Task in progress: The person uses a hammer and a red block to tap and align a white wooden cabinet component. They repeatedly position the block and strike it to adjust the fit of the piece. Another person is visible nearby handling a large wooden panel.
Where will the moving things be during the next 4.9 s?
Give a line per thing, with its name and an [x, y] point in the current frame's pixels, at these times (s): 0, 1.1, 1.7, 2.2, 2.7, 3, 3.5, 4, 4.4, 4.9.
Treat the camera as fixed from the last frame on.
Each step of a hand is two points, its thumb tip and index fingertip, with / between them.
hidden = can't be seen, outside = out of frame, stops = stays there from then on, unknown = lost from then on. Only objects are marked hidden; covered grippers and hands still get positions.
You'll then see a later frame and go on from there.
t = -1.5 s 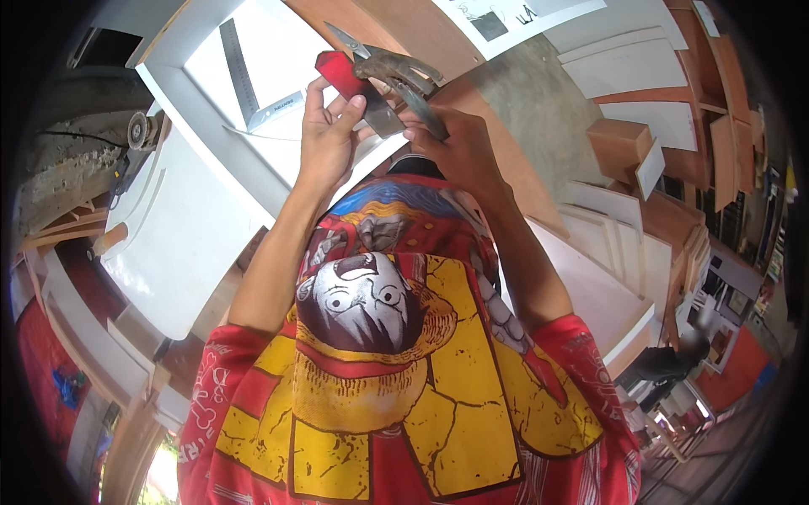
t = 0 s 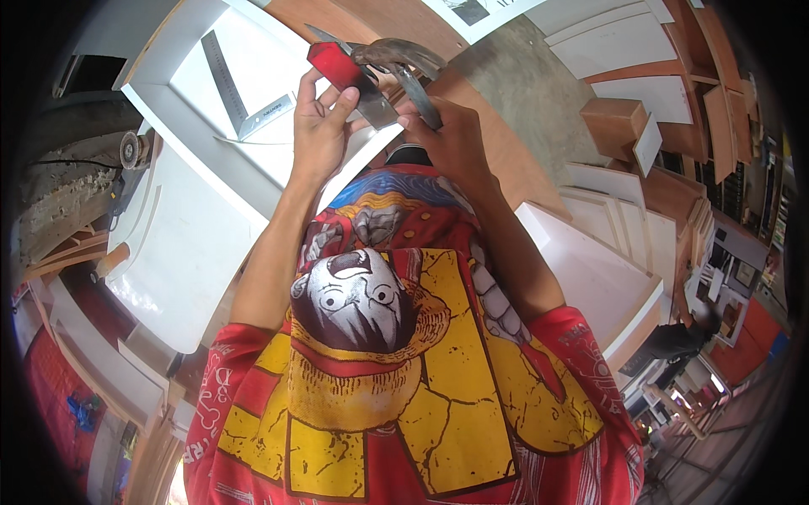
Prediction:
steel claw hammer: [404, 76] [401, 83] [412, 83] [419, 86] [475, 58] [508, 73] [444, 74] [425, 79] [430, 84] [537, 63]
red-topped flat metal blade (block): [350, 81] [357, 77] [378, 87] [389, 94] [388, 93] [386, 94] [386, 99] [386, 104] [391, 106] [335, 83]
left hand: [354, 89]/[338, 65] [360, 92]/[349, 67] [378, 102]/[371, 72] [384, 107]/[381, 85] [378, 109]/[377, 85] [377, 109]/[377, 88] [378, 112]/[382, 92] [379, 115]/[385, 97] [381, 117]/[388, 97] [337, 87]/[325, 73]
right hand: [405, 118]/[406, 110] [403, 119]/[407, 114] [415, 121]/[418, 117] [417, 119]/[422, 118] [472, 101]/[464, 76] [505, 118]/[507, 67] [488, 142]/[461, 81] [486, 155]/[455, 90] [489, 163]/[456, 101] [543, 126]/[545, 90]

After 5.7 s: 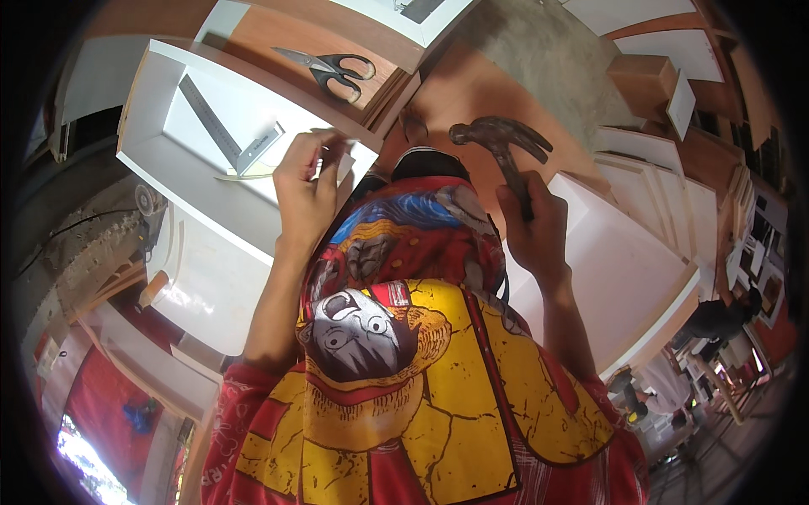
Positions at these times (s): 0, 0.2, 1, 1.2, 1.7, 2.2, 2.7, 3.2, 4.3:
steel claw hammer: [504, 157] [513, 154] [448, 190] [445, 192] [421, 179] [448, 170] [394, 138] [378, 145] [443, 96]
red-topped flat metal blade (block): [321, 157] [261, 136] [320, 71] [344, 145] [345, 143] [316, 164] [293, 150] [269, 154] [328, 155]
left hand: [331, 157]/[333, 136] [296, 116]/[288, 107] [331, 90]/[329, 60] [359, 154]/[349, 126] [361, 149]/[358, 130] [352, 159]/[339, 156] [311, 145]/[312, 149] [296, 151]/[293, 147] [363, 148]/[353, 162]
right hand: [500, 187]/[509, 190] [507, 183]/[516, 189] [455, 199]/[456, 183] [447, 194]/[441, 176] [421, 190]/[414, 167] [433, 192]/[428, 171] [399, 155]/[388, 139] [390, 154]/[373, 143] [434, 126]/[425, 99]

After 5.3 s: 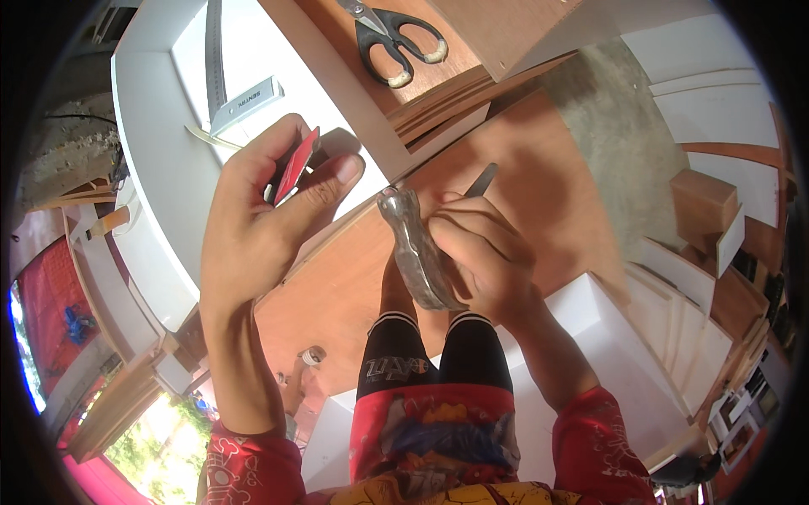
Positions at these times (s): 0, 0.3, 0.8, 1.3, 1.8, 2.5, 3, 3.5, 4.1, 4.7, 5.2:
steel claw hammer: [423, 246] [422, 252] [411, 251] [416, 244] [411, 259] [446, 270] [417, 270] [416, 253] [433, 296] [362, 245] [555, 256]
red-topped flat metal blade (block): [295, 167] [299, 173] [296, 176] [296, 179] [289, 175] [284, 177] [290, 149] [287, 154] [305, 169] [313, 167] [311, 141]
left hand: [352, 170]/[328, 174] [352, 176]/[323, 181] [356, 176]/[320, 186] [352, 182]/[319, 188] [359, 176]/[308, 187] [345, 177]/[302, 173] [354, 165]/[335, 150] [356, 166]/[333, 163] [347, 176]/[330, 179] [343, 187]/[359, 152] [365, 163]/[345, 162]
right hand: [426, 249]/[422, 224] [427, 253]/[423, 223] [420, 270]/[408, 226] [429, 260]/[416, 225] [425, 277]/[411, 231] [443, 292]/[413, 266] [404, 275]/[375, 250] [412, 265]/[379, 241] [386, 290]/[450, 231] [366, 269]/[377, 167] [502, 267]/[490, 227]

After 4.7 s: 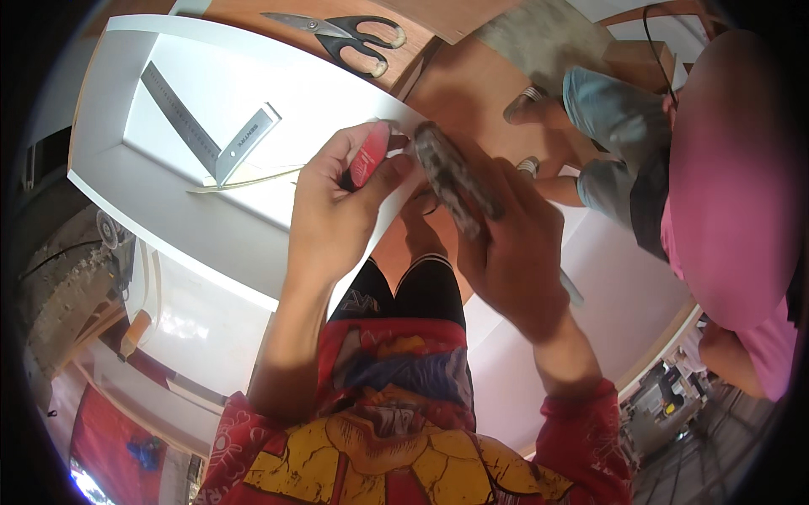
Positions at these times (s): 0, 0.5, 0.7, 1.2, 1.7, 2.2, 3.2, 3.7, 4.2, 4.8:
steel claw hammer: [458, 183] [563, 145] [516, 174] [475, 170] [481, 161] [483, 152] [594, 179] [483, 118] [501, 113] [504, 112]
red-topped flat metal blade (block): [367, 157] [357, 138] [369, 147] [362, 137] [361, 136] [367, 133] [286, 133] [378, 63] [416, 88] [423, 73]
left hand: [404, 159]/[394, 133] [412, 137]/[385, 144] [410, 138]/[382, 157] [406, 139]/[380, 157] [406, 137]/[376, 157] [409, 133]/[378, 158] [321, 103]/[295, 81] [352, 17]/[362, 6] outside outside
right hand: [458, 202]/[455, 129] [539, 163]/[516, 145] [520, 183]/[488, 169] [488, 181]/[445, 180] [489, 168]/[452, 173] [487, 161]/[452, 163] [544, 200]/[551, 165] [429, 153]/[435, 122] [439, 142]/[439, 130] [438, 141]/[444, 119]

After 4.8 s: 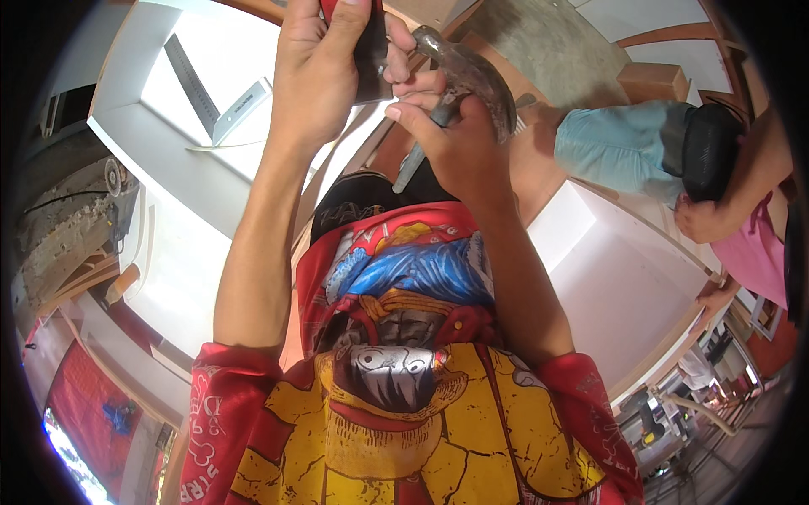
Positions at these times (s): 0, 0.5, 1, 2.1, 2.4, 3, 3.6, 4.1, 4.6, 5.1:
steel claw hammer: [460, 88] [459, 89] [463, 94] [458, 93] [514, 60] [488, 77] [420, 74] [416, 75] [416, 75] [485, 53]
red-topped flat metal blade (block): [367, 45] [367, 45] [370, 49] [366, 60] [353, 37] [312, 41] [311, 44] [312, 50] [316, 48] [330, 36]
left hand: outside outside outside outside [347, 1]/outside outside [283, 13]/outside [283, 17]/outside [290, 19]/outside [316, 12]/[334, 4]
right hand: [393, 111]/[403, 95] [393, 112]/[401, 98] [398, 110]/[415, 97] [396, 110]/[407, 96] [456, 92]/[462, 65] [439, 87]/[452, 74] [380, 97]/[388, 96] [379, 97]/[389, 94] [383, 91]/[387, 85] [453, 59]/[448, 58]

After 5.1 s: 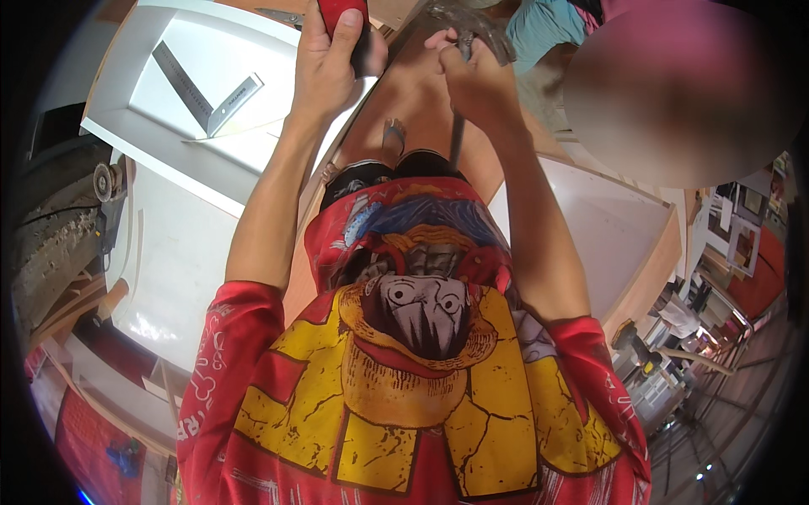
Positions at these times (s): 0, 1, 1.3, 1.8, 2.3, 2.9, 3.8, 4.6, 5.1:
steel claw hammer: [466, 38] outside outside outside outside [521, 25] [411, 74] [410, 66] [403, 68]
red-topped flat metal blade (block): [350, 23] [358, 24] [358, 24] [354, 26] [354, 35] [250, 17] [319, 104] [306, 106] [242, 89]
left hand: [344, 3]/outside [366, 21]/[373, 15] [367, 22]/[374, 18] [362, 24]/[367, 17] [362, 33]/[371, 23] [278, 1]/[274, 0] [349, 100]/[339, 101] [334, 101]/[333, 107] [202, 96]/[245, 74]
right hand: [442, 43]/[435, 43] outside outside outside outside [502, 37]/[502, 37] [374, 102]/[386, 84] [363, 100]/[369, 86] [360, 108]/[371, 100]

